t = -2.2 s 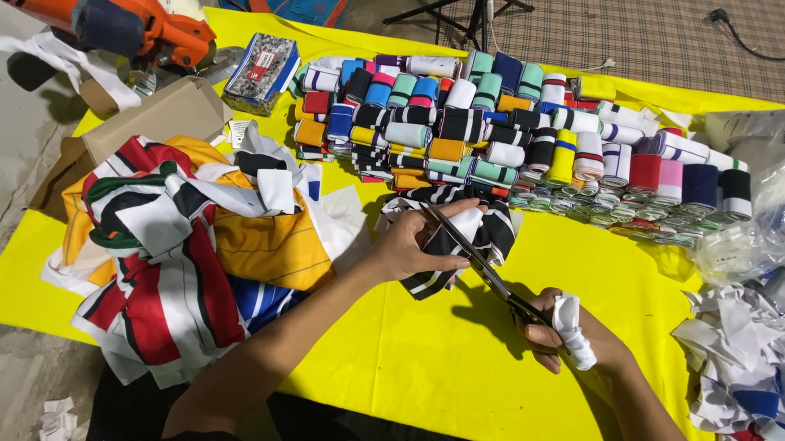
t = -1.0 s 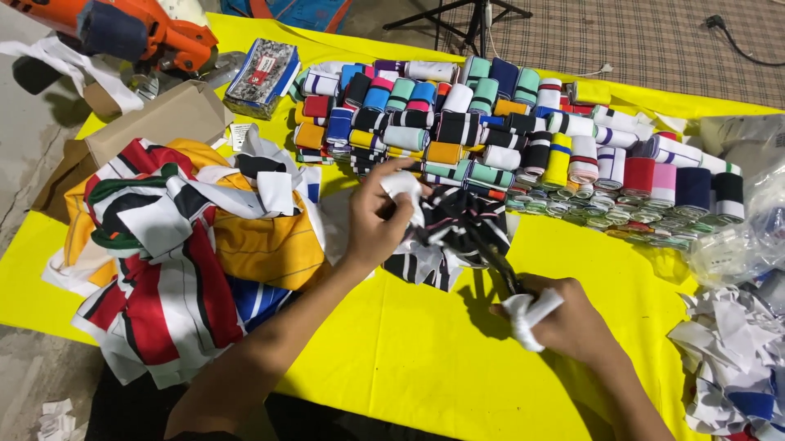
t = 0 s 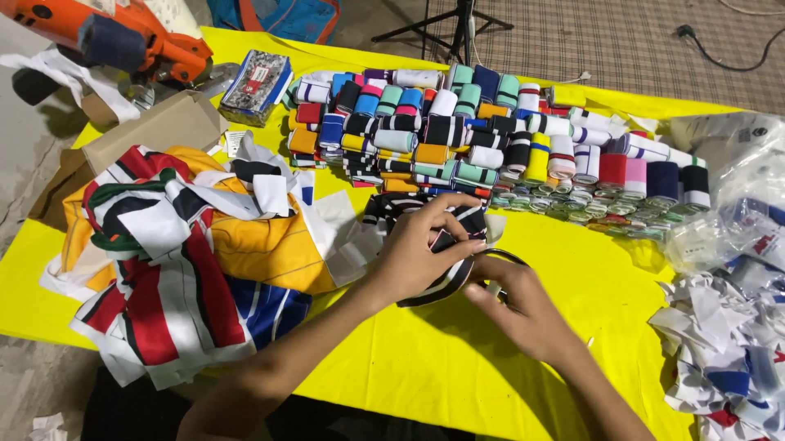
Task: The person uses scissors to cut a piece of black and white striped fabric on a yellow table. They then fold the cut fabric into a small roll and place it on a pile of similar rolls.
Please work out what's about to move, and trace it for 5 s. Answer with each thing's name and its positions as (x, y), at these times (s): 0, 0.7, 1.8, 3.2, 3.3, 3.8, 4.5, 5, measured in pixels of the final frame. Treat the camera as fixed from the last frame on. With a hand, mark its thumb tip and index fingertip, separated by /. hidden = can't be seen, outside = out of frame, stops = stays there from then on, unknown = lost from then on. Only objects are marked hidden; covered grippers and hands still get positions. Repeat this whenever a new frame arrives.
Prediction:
black fabric strip with white stripes: (448, 272) (459, 298) (468, 281) (464, 275) (472, 273) (471, 258) (442, 271) (442, 268)
left hand: (477, 246)/(479, 202) (426, 225)/(443, 217) (433, 212)/(471, 204) (468, 256)/(457, 192) (473, 254)/(479, 264) (466, 289)/(480, 287) (456, 230)/(458, 206) (451, 217)/(445, 218)
right hand: (461, 288)/(455, 284) (475, 295)/(462, 306) (473, 257)/(466, 259) (466, 248)/(470, 237) (488, 232)/(491, 227) (499, 181)/(501, 173) (469, 225)/(472, 215) (464, 232)/(462, 225)

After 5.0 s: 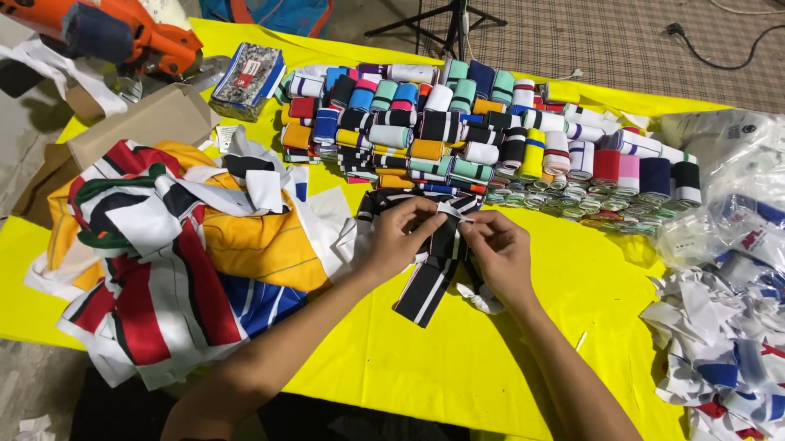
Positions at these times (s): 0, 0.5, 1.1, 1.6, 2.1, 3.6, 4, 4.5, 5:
left hand: (444, 213)/(439, 214) (441, 216)/(444, 210) (444, 220)/(442, 215) (437, 216)/(435, 215) (445, 223)/(442, 203) (434, 220)/(434, 216) (436, 227)/(438, 228) (432, 223)/(438, 233) (442, 227)/(443, 216)
right hand: (457, 227)/(456, 220) (458, 232)/(456, 225) (466, 224)/(455, 223) (461, 227)/(451, 222) (467, 224)/(459, 216) (456, 233)/(453, 222) (454, 239)/(451, 231) (449, 238)/(447, 226) (454, 236)/(469, 206)

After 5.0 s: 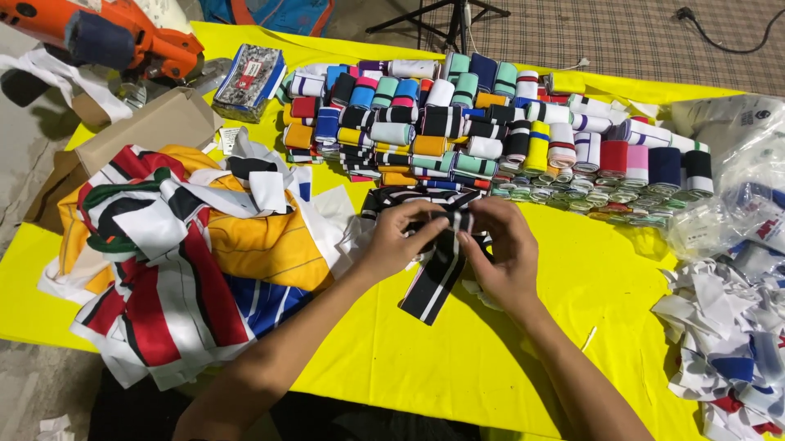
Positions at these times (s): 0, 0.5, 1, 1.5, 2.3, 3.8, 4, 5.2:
black fabric strip with white stripes: (439, 266) (427, 231) (436, 252) (438, 255) (437, 253) (441, 249) (440, 252) (445, 242)
left hand: (446, 224)/(448, 213) (408, 182)/(413, 174) (437, 209)/(441, 203) (441, 227)/(450, 215) (443, 224)/(450, 193) (447, 233)/(453, 213) (442, 227)/(454, 213) (439, 224)/(459, 204)
right hand: (458, 233)/(473, 202) (434, 272)/(435, 253) (459, 234)/(466, 216) (463, 231)/(461, 218) (459, 234)/(459, 216) (465, 231)/(468, 218) (462, 235)/(467, 220) (462, 233)/(455, 202)

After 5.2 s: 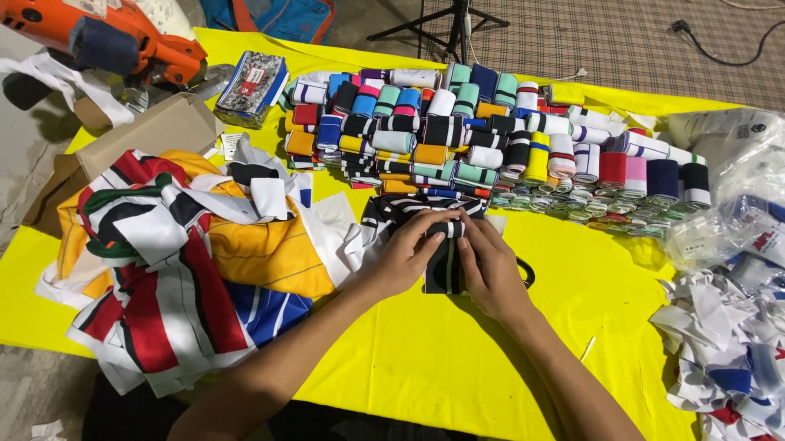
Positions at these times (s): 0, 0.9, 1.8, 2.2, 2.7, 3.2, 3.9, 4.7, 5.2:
black fabric strip with white stripes: (445, 250) (445, 250) (447, 247) (446, 247) (448, 245) (449, 241) (453, 233) (446, 230) (434, 229)
left hand: (440, 232)/(459, 212) (441, 233)/(450, 213) (445, 237)/(454, 220) (444, 238)/(453, 222) (443, 236)/(450, 218) (444, 234)/(448, 219) (449, 239)/(451, 219) (444, 232)/(446, 219) (443, 228)/(445, 218)
right hand: (463, 241)/(456, 210) (468, 237)/(465, 221) (463, 243)/(464, 226) (461, 248)/(460, 237) (458, 248)/(463, 229) (461, 249)/(460, 235) (463, 242)/(465, 227) (471, 225)/(471, 214) (486, 165)/(487, 157)

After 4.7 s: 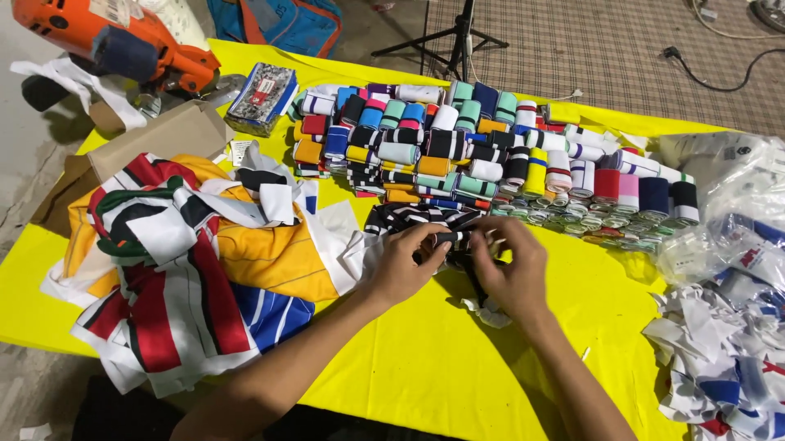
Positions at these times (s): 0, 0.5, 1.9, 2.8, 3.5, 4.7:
black fabric strip with white stripes: (449, 241) (437, 240) (427, 247) (416, 242) (389, 223) (433, 252)
white fabric roll: (486, 170) (481, 170) (457, 240) (433, 222) (415, 203) (459, 244)
left hand: (447, 243)/(449, 230) (446, 239)/(447, 229) (442, 241)/(442, 239) (430, 228)/(436, 205) (407, 207)/(410, 183) (447, 249)/(452, 233)
right hand: (473, 237)/(473, 226) (488, 179)/(489, 172) (467, 241)/(454, 233) (437, 235)/(442, 212) (408, 214)/(420, 198) (458, 260)/(465, 234)

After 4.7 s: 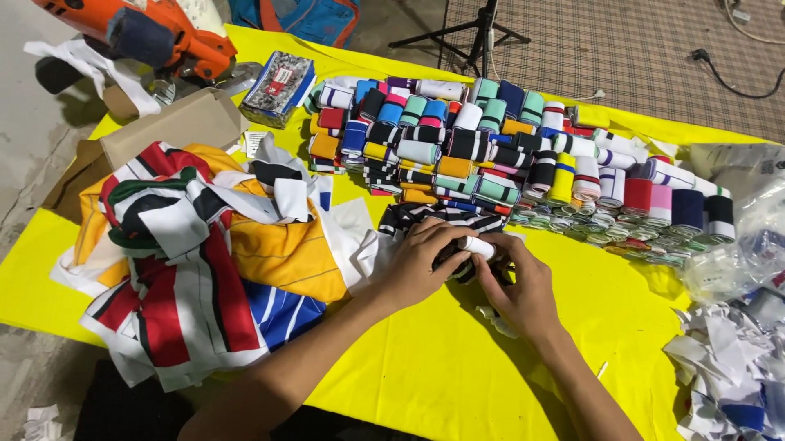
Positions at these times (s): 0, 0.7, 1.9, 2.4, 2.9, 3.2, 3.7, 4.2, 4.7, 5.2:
black fabric strip with white stripes: (450, 255) hidden hidden hidden (447, 264) (450, 262) (458, 257) (502, 184) (502, 175) (508, 164)
white fabric roll: (477, 247) (400, 195) hidden (353, 179) stops
left hand: (465, 252)/(471, 235) (397, 210)/(387, 188) (332, 196)/(338, 178) (338, 191)/(335, 181) (455, 274)/(458, 254) (450, 266)/(455, 248) (453, 261)/(459, 250) (493, 186)/(494, 171) (482, 192)/(489, 176) (478, 200)/(490, 165)
right hand: (476, 264)/(485, 237) (405, 214)/(411, 193) (352, 185)/(358, 183) (407, 221)/(415, 218) (490, 260)/(498, 251) (471, 287)/(479, 264) (466, 276)/(473, 254) (518, 198)/(521, 177) (512, 179)/(513, 166) (522, 182)/(515, 176)

